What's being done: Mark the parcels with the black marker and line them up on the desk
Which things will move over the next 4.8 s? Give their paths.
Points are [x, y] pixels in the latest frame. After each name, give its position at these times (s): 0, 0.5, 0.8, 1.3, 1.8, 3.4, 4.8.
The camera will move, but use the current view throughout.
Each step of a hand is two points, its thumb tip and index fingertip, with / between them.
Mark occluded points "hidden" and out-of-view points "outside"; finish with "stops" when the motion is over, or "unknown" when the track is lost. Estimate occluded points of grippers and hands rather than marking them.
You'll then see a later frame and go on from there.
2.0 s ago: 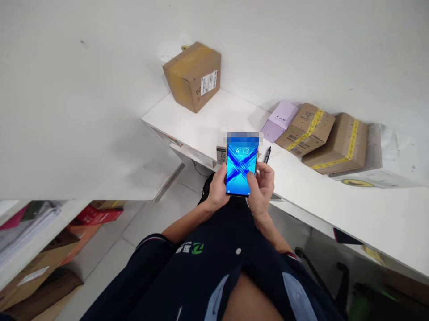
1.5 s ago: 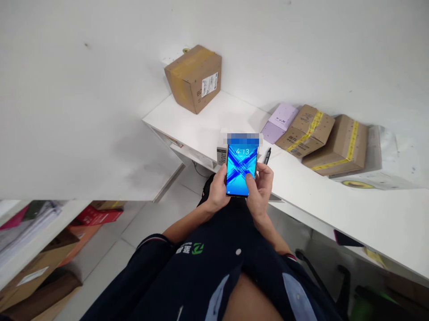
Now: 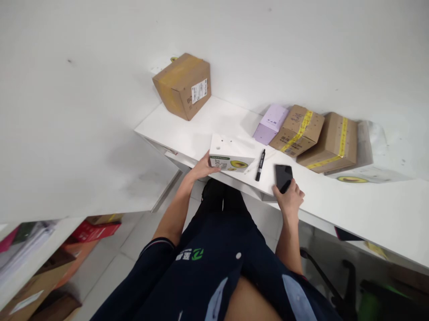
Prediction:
white avocado-print box: [225, 138] [233, 124] [251, 105] [259, 108] stops
brown BOPP cardboard box with yellow tape: [183, 86] [183, 86] [183, 86] [182, 83] [187, 88] [227, 154] [229, 158]
right hand: [275, 186]/[293, 179] [282, 185]/[294, 180] [283, 188]/[291, 184] [285, 187]/[292, 182] [275, 184]/[280, 179] [266, 173]/[255, 171] [250, 187]/[250, 179]

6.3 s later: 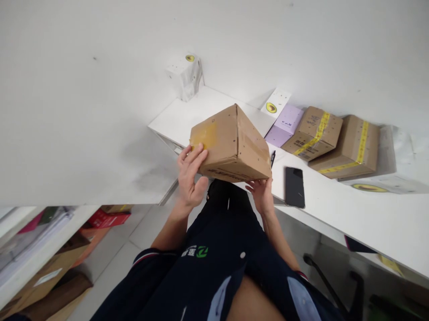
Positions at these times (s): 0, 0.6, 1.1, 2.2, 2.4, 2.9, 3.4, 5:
brown BOPP cardboard box with yellow tape: [231, 145] [237, 145] [236, 143] [224, 147] [224, 147] [224, 147] [223, 148] [222, 142]
black marker: [273, 159] [273, 159] [273, 159] [273, 159] [269, 165] [283, 165] [290, 160] hidden
left hand: [204, 179]/[207, 152] [225, 171]/[227, 160] [230, 171]/[220, 151] [248, 164]/[248, 155] [248, 162]/[248, 155] [247, 162]/[247, 155] [248, 163]/[248, 155] [244, 154]/[247, 146]
right hand: [271, 174]/[253, 171] [266, 177]/[265, 177] [266, 172]/[245, 174] [273, 170]/[273, 167] [273, 172]/[268, 164] [277, 165]/[278, 163] [277, 155]/[281, 155] unknown

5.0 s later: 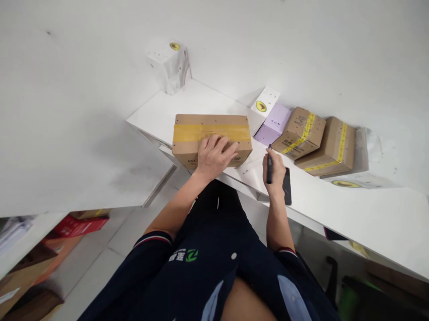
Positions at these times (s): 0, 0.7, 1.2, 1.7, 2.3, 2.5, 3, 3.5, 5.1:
black smartphone: [287, 185] [281, 178] [267, 186] [228, 185] [231, 185] [231, 185] [231, 182] [231, 181] [285, 180]
left hand: [234, 154]/[237, 146] [228, 183]/[233, 181] [247, 191]/[252, 179] [216, 179]/[230, 172] [218, 175]/[229, 175] [219, 174]/[229, 175] [218, 172]/[227, 174] [216, 172]/[226, 175] [221, 174]/[216, 158]

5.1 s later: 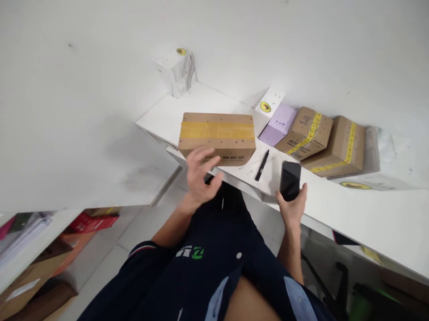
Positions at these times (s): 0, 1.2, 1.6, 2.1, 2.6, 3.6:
black smartphone: [290, 181] [298, 186] [297, 185] [296, 185] [296, 185] [300, 190]
brown BOPP cardboard box with yellow tape: [218, 138] [236, 98] [244, 100] [241, 104] stops
white avocado-print box: [176, 71] [176, 71] [176, 71] [176, 71] [181, 80] [231, 164]
left hand: [225, 174]/[221, 158] [241, 113]/[232, 99] [245, 117]/[243, 108] [182, 77]/[164, 61] [182, 89]/[172, 75] [205, 150]/[203, 153]
right hand: [277, 191]/[304, 183] [285, 193]/[300, 191] [285, 193]/[298, 191] [284, 193]/[298, 193] [284, 192]/[299, 191] [247, 184]/[253, 173]

